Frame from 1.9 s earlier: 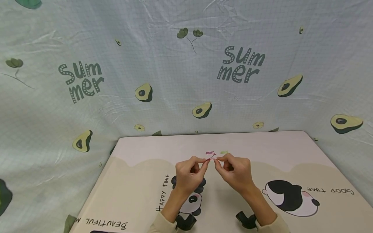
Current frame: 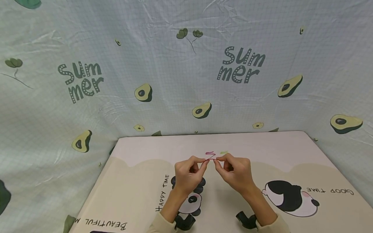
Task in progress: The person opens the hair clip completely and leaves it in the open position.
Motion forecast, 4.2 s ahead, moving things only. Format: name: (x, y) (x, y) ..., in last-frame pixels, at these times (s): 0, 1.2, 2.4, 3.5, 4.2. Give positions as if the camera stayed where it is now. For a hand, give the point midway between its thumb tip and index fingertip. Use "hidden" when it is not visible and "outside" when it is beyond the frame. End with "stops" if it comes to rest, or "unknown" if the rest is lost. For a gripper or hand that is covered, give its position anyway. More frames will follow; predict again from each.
dark red hair clip: (212, 158) (211, 160) (216, 151) (212, 159) (212, 159)
left hand: (204, 162) (204, 163) (209, 153) (205, 159) (205, 159)
right hand: (214, 162) (213, 164) (218, 154) (215, 161) (215, 160)

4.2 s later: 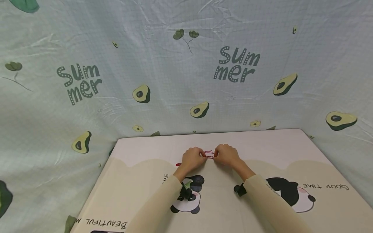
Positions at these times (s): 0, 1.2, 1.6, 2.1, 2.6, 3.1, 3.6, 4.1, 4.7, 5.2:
red hair clip: (179, 164) (179, 164) (179, 164) (179, 164) (180, 164) (180, 165) (182, 165) (190, 164) (205, 162) (213, 161)
left hand: (203, 158) (180, 151) (172, 158) (174, 164) (174, 164) (174, 165) (175, 164) (184, 163) (198, 162) (206, 161)
right hand: (213, 158) (196, 152) (184, 159) (182, 163) (182, 164) (183, 165) (184, 164) (192, 164) (208, 163) (215, 163)

